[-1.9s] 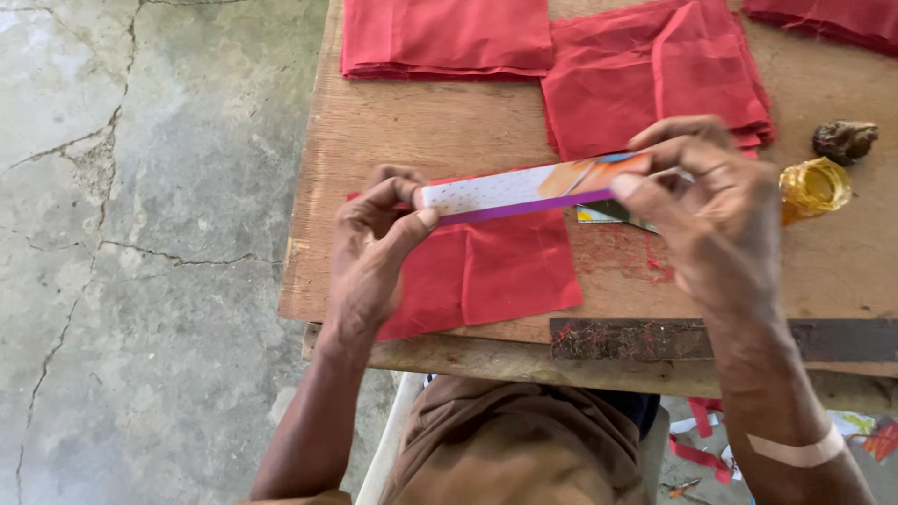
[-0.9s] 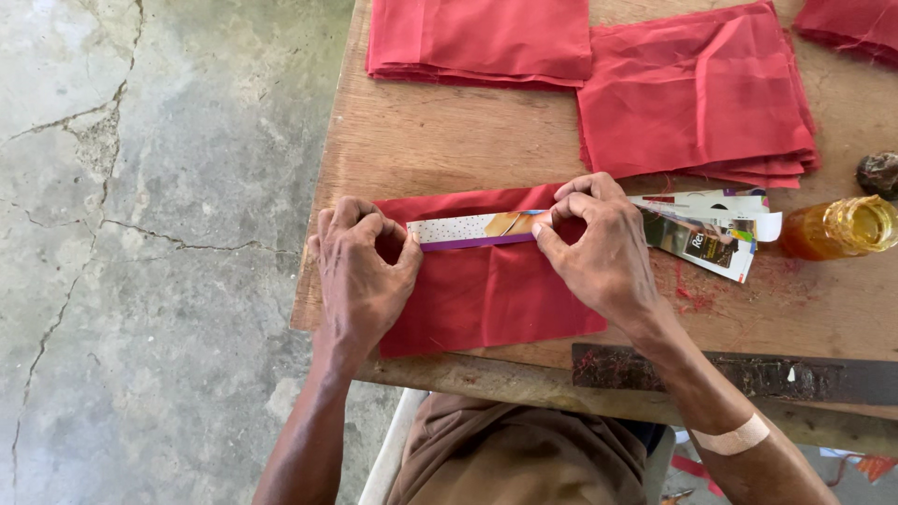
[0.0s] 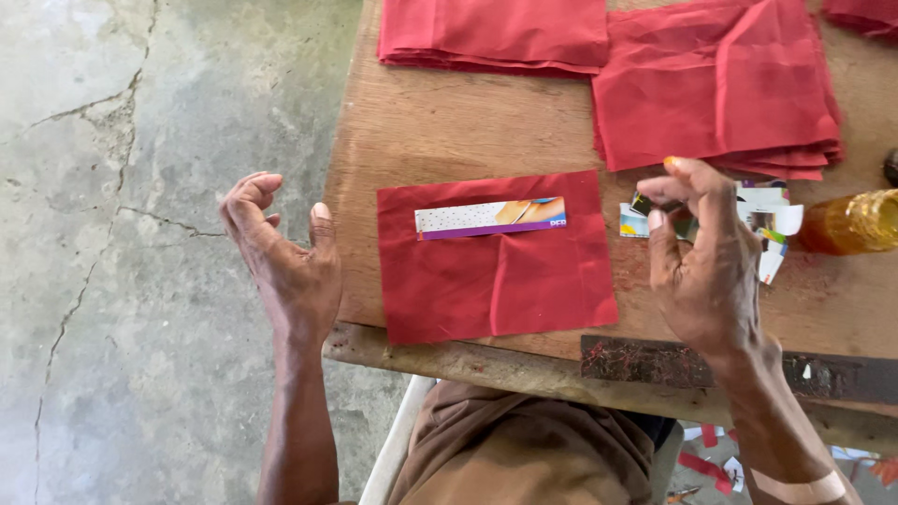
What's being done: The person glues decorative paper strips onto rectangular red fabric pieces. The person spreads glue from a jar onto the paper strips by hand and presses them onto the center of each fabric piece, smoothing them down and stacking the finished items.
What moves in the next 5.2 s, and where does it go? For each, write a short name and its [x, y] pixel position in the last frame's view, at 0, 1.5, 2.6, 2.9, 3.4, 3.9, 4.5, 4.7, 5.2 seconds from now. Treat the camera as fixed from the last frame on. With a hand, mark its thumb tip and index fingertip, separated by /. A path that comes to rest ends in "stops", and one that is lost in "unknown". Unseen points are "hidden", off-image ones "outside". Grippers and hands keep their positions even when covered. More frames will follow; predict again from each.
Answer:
left hand: [323, 214]/[275, 181] [390, 223]/[305, 173] [413, 226]/[329, 163] [434, 221]/[372, 159] [476, 264]/[436, 206] [418, 273]/[374, 212] [412, 271]/[373, 210] [425, 271]/[393, 208] [484, 286]/[465, 219]
right hand: [656, 210]/[676, 166] [580, 245]/[619, 178] [494, 265]/[525, 188] [574, 250]/[610, 177] [569, 250]/[582, 183] [486, 271]/[500, 202] [546, 270]/[570, 198] [562, 255]/[577, 185] [553, 251]/[574, 182]

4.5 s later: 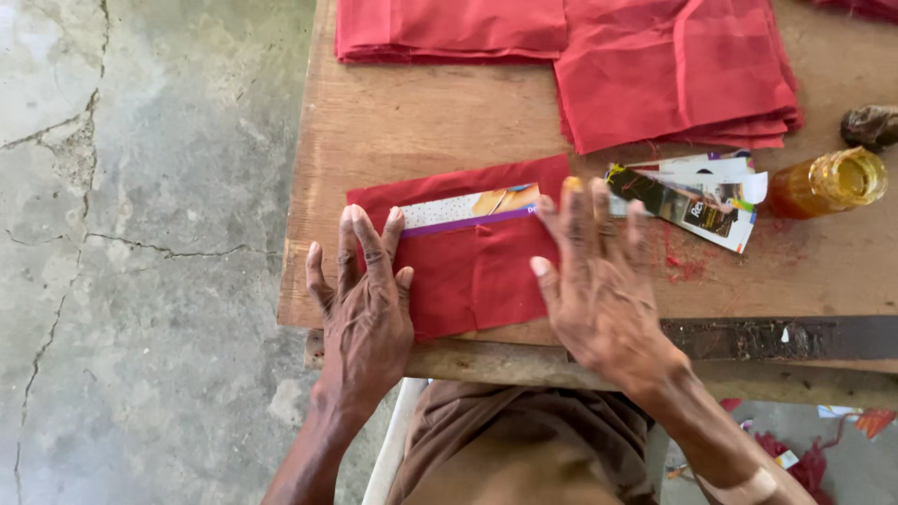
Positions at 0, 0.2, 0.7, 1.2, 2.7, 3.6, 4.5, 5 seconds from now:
white dotted paper strip with purple edge: [470, 209] [482, 206] [479, 210] [478, 210] [440, 188] [507, 153] [509, 110] [511, 84]
red fabric rectangle: [470, 252] [470, 252] [470, 252] [470, 252] [442, 207] [539, 197] [523, 166] [507, 136]
left hand: [401, 269]/[358, 209] [414, 268]/[378, 206] [473, 279]/[450, 213] [419, 269]/[391, 204] [336, 150]/[204, 51] [511, 180]/[472, 35] [465, 153]/[488, 106] [385, 42]/[387, 27]
right hand: [534, 258]/[553, 186] [548, 243]/[558, 173] [539, 240]/[555, 170] [456, 261]/[455, 188] [506, 223]/[509, 74] [551, 119]/outside [564, 211]/outside [619, 99]/outside

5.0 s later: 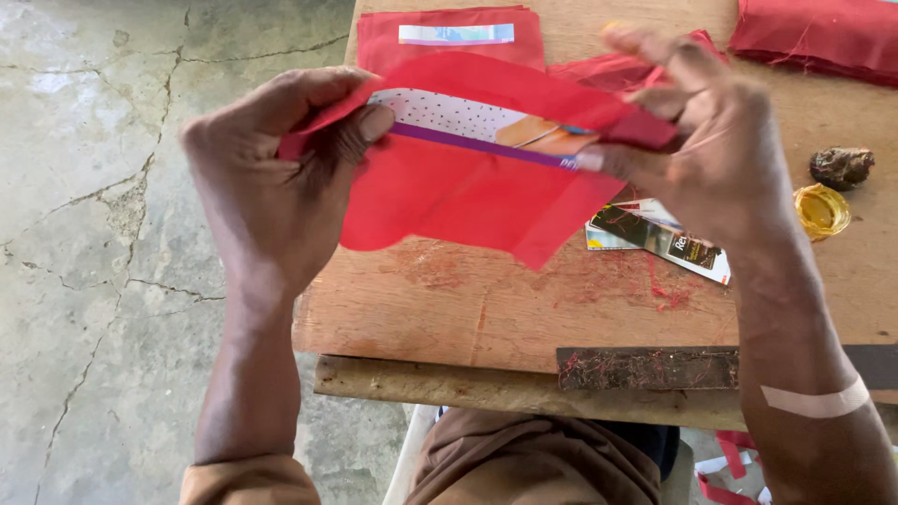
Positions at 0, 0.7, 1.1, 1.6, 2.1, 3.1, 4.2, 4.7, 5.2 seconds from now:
white dotted paper strip with purple edge: [481, 128] [451, 44] [462, 32] stops
red fabric rectangle: [470, 168] [455, 71] [460, 64] stops
paper strip with teal edge and dark printed back: [662, 240] [662, 240] [662, 240] [724, 225] [728, 228] [680, 224] [769, 382] [762, 380] [740, 368]
left hand: [375, 97]/[376, 86] [397, 32]/[389, 28] [405, 43]/outside [658, 246]/[672, 234] [662, 234]/[682, 216] [643, 206]/[639, 209] [722, 370]/[712, 336] [719, 371]/[713, 337] [646, 332]/[639, 308]
right hand: [581, 140]/[612, 37] [665, 229]/[699, 148] [653, 288]/[676, 218] [813, 304]/[856, 227] [773, 276]/[791, 217] outside [742, 463]/[800, 381] [706, 457]/[772, 374] [627, 456]/[666, 379]

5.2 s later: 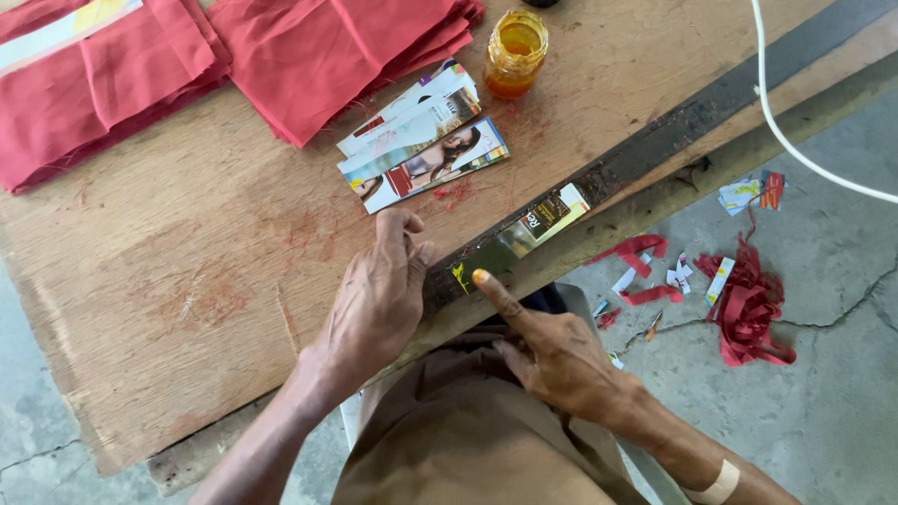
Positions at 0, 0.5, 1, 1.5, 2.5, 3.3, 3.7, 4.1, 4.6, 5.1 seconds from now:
left hand: [429, 245]/[414, 225] [400, 260]/[381, 237] [396, 256]/[382, 238] [393, 249]/[377, 230] [397, 248]/[384, 232] [390, 248]/[381, 230] [391, 248]/[381, 230] [393, 250]/[383, 232] [440, 269]/[431, 248] [468, 292]/[462, 268]
right hand: [500, 352]/[488, 269] [552, 130]/[544, 48] [554, 89]/[518, 12] [597, 211]/[624, 142] [545, 301]/[543, 189] [522, 315]/[499, 228] [532, 314]/[477, 252] [513, 324]/[470, 258] [513, 323]/[472, 265] [606, 261]/[581, 180]

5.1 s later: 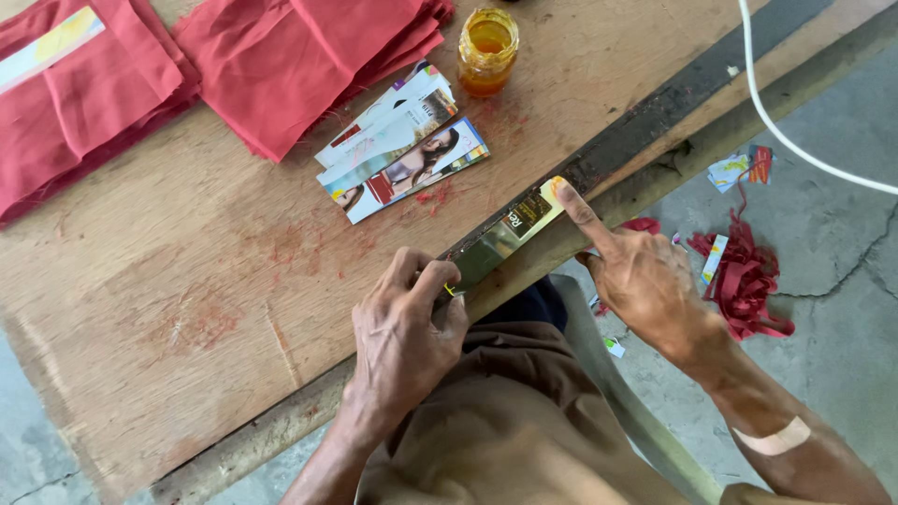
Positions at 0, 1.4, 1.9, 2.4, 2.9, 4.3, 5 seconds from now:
paper strip with teal edge and dark printed back: [505, 236] [527, 225] [605, 179] [506, 242] [459, 254] [409, 230] [254, 231]
red fabric rectangle: [303, 53] [303, 53] [303, 53] [303, 53] [306, 28] [218, 291] [213, 300]
left hand: [460, 301]/[453, 278] [458, 293]/[439, 258] [453, 300]/[448, 280] [343, 193]/[324, 231] [248, 96]/[211, 95] [137, 383]/[72, 361] [217, 302]/[214, 286]
right hand: [602, 259]/[571, 179] [482, 267]/[487, 251] [634, 170]/[642, 165] [535, 271]/[547, 239] [480, 271]/[479, 244] [438, 212]/[447, 192] [341, 164]/[339, 159]

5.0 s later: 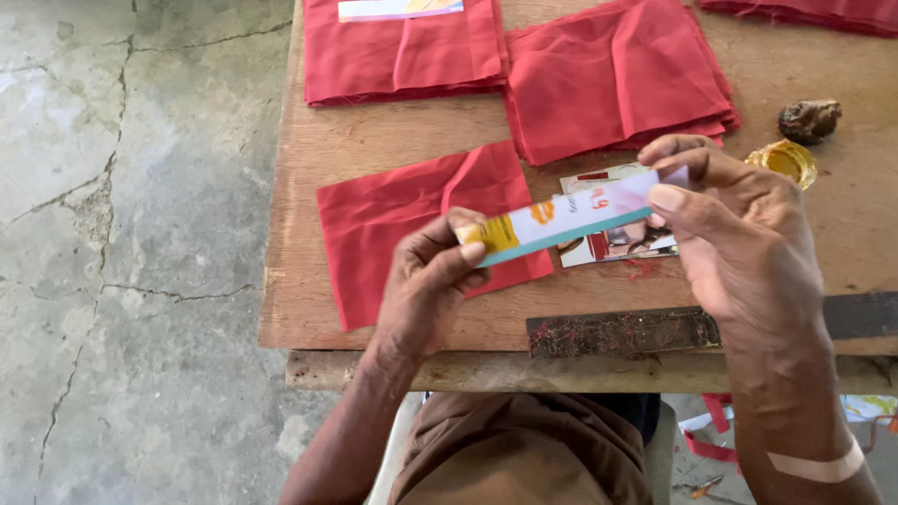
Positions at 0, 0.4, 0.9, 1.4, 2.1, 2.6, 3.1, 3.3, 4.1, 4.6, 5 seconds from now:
paper strip with teal edge and dark printed back: [571, 216] [419, 183] [403, 202] [404, 202] [405, 203] [409, 200] [409, 201] [410, 200] [415, 198] stops
left hand: [478, 247]/[478, 234] [357, 203]/[349, 206] [358, 224]/[349, 226] [361, 222]/[352, 227] [269, 199]/[205, 168] [335, 221]/[245, 174] [333, 223]/[248, 176] [332, 221]/[247, 174] [332, 219]/[251, 172] [332, 218]/[252, 171] [365, 214]/[278, 150]
right hand: [667, 204]/[669, 200] [488, 167]/[492, 166] [456, 183]/[472, 183] [455, 187]/[469, 184] [555, 166]/[551, 121] [498, 222]/[494, 167] [497, 221]/[497, 161] [497, 221]/[497, 159] [501, 219]/[504, 155] [508, 213]/[520, 147] [386, 258]/[388, 181]

